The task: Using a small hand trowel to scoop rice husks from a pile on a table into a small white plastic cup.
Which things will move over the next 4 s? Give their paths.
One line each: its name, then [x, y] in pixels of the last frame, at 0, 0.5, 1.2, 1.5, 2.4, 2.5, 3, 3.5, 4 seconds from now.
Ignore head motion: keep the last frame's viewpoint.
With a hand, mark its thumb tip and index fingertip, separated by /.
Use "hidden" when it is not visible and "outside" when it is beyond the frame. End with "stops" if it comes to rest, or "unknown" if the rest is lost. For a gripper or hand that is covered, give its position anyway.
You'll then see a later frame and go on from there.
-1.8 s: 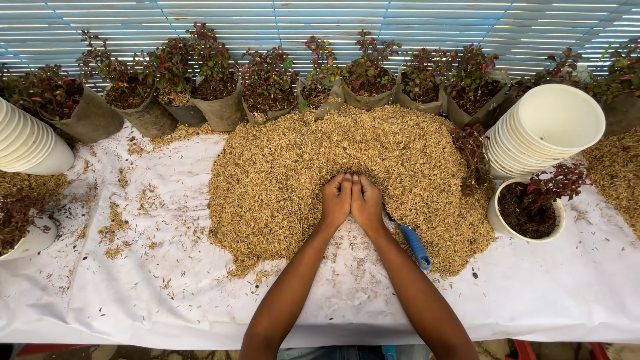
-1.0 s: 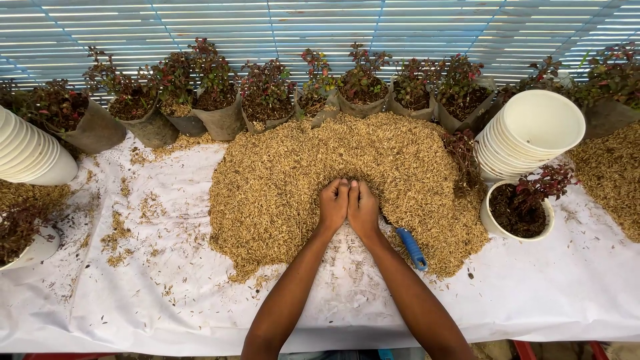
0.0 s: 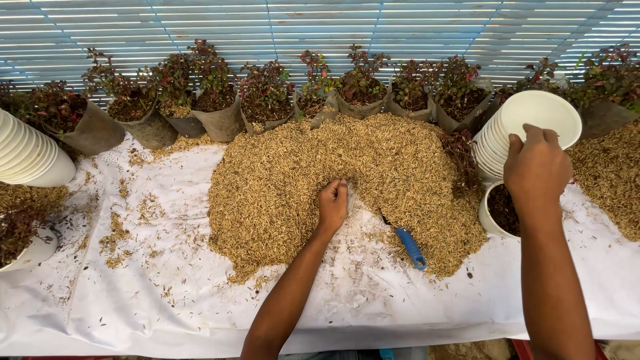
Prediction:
small white plastic cup: [540, 122] [539, 122] [539, 122] [540, 121] [560, 98] [548, 98] [393, 165] [357, 190] [354, 172]
left hand: [344, 183]/[347, 197] [344, 183]/[347, 196] [344, 183]/[346, 198] [345, 184]/[347, 197] [343, 181]/[349, 190] [344, 181]/[350, 185] [328, 180]/[345, 191] [363, 237]/[343, 161] [359, 209]/[334, 152]
right hand: [515, 137]/[527, 127] [515, 139]/[521, 147] [523, 149]/[515, 145] [527, 148]/[517, 148] [539, 130]/[544, 127] [525, 135]/[531, 132] [409, 197]/[403, 193] [375, 213]/[368, 213] [370, 195]/[363, 195]

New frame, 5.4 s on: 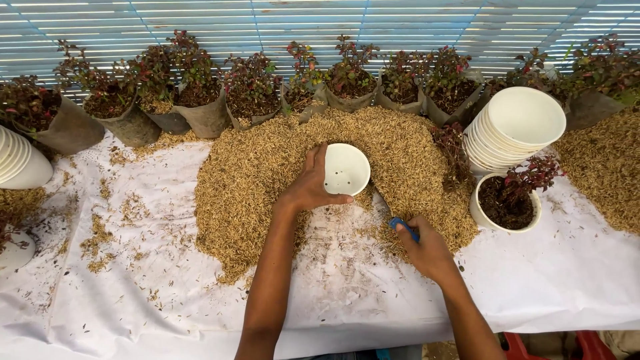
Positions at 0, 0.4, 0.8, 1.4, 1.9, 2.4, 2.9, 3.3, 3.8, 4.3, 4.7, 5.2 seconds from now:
blue-handled hand trowel: [391, 218] [388, 212] [384, 188] [378, 175] [388, 222] [374, 221] [385, 217] [383, 187] [364, 140] [366, 93] [372, 111] [348, 127]
right hand: [397, 229]/[404, 233] [407, 231]/[412, 233] [406, 215]/[416, 210] [406, 204]/[416, 194] [421, 249]/[423, 252] [393, 239]/[400, 242] [410, 240]/[415, 236] [416, 219]/[421, 206] [398, 175]/[409, 159] [360, 149]/[365, 124] [352, 149]/[354, 128] [339, 157]/[337, 142]

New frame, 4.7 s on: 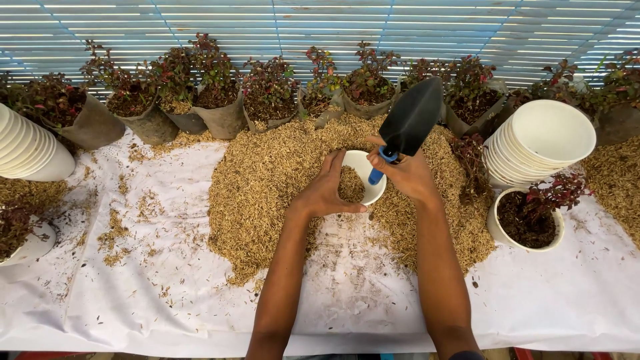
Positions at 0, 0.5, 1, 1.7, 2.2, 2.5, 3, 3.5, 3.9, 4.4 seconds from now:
blue-handled hand trowel: [402, 132] [379, 149] [379, 161] [381, 156] [380, 153] [375, 155] stops
right hand: [368, 157]/[372, 135] [355, 164]/[354, 148] [377, 167]/[374, 166] [393, 159]/[385, 155] [389, 154]/[381, 155] [388, 158]/[382, 159] [385, 155]/[383, 159] [381, 152]/[379, 158] [380, 152]/[379, 160] [378, 152]/[378, 165]

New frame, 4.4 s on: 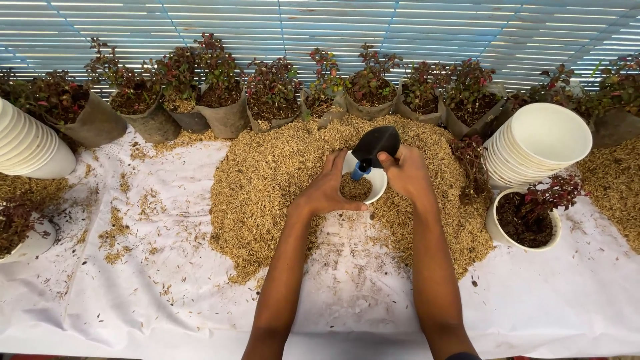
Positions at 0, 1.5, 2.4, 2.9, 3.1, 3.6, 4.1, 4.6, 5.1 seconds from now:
blue-handled hand trowel: [373, 153] [376, 158] [384, 158] [378, 164] [380, 166] [383, 159] [391, 152] stops
right hand: [380, 152]/[379, 165] [383, 161]/[375, 157] [394, 161]/[388, 158] [390, 166]/[379, 164] [391, 170]/[381, 170] [393, 159]/[388, 162] [405, 152]/[401, 162] [405, 156]/[399, 164] [403, 155]/[394, 159]

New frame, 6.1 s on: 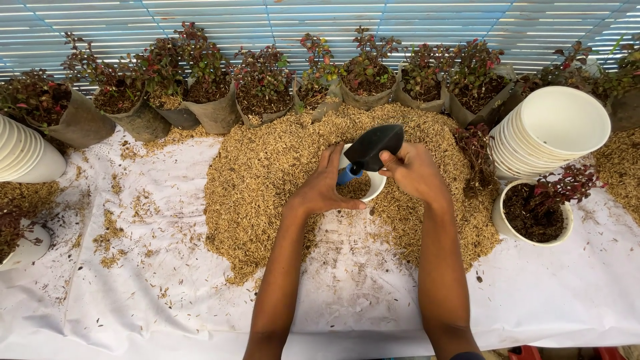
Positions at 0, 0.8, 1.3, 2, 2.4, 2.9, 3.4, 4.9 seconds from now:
blue-handled hand trowel: [370, 155] [375, 153] [372, 148] [389, 155] [387, 158] [369, 162] [373, 152] [385, 150]
right hand: [383, 154]/[375, 154] [390, 155]/[381, 154] [386, 147]/[376, 147] [405, 155]/[401, 164] [406, 159]/[393, 155] [387, 165]/[374, 160] [390, 154]/[379, 151] [402, 151]/[392, 150]

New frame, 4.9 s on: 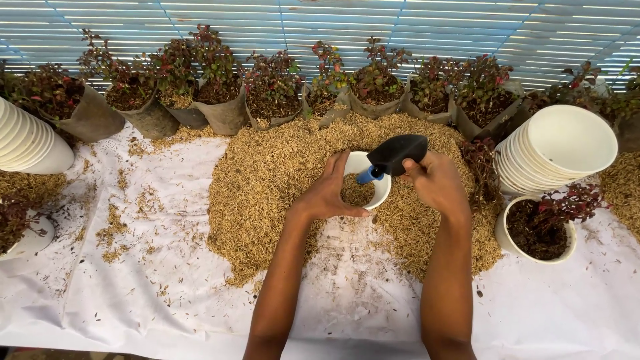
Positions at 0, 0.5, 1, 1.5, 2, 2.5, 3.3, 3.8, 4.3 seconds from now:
blue-handled hand trowel: [391, 160] [390, 161] [388, 161] [387, 154] [379, 159] [378, 158] [385, 165] [375, 164] [384, 158]
right hand: [408, 162]/[398, 160] [407, 163]/[400, 171] [405, 162]/[396, 166] [402, 156]/[393, 159] [395, 161]/[384, 160] [395, 164]/[386, 160] [406, 166]/[393, 163] [393, 166]/[381, 165] [402, 160]/[390, 158]

